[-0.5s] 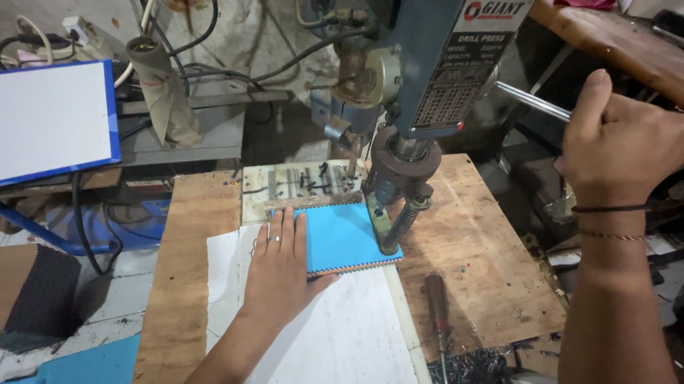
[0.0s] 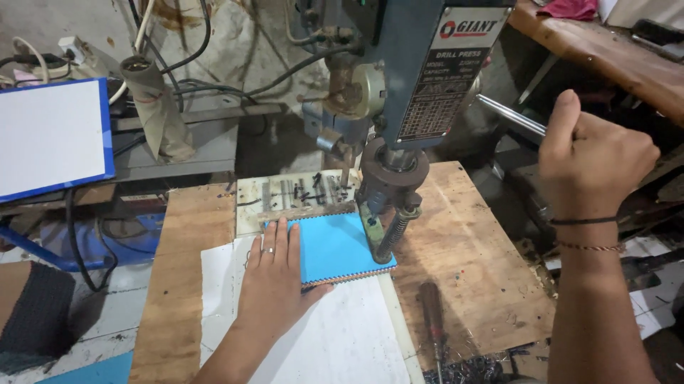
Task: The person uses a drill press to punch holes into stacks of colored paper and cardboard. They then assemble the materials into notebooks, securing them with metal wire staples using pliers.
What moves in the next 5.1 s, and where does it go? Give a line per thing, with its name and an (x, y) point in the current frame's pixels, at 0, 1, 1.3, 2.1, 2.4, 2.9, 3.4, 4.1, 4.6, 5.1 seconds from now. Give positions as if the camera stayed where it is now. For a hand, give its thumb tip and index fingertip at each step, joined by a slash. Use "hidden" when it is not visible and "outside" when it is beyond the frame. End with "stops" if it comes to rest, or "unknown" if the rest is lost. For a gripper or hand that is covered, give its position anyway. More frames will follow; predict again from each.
chrome drill press feed lever: (522, 119) (523, 131) (520, 132) (515, 136) (516, 138) (507, 140) (502, 140) stops
right hand: (574, 94)/(575, 158) (530, 147)/(563, 171) (531, 149)/(558, 175) (526, 152)/(550, 179) (526, 154)/(546, 182) (504, 144)/(529, 183) (496, 143)/(519, 184) (494, 144)/(516, 185) (489, 153)/(510, 181) (489, 151)/(509, 185)

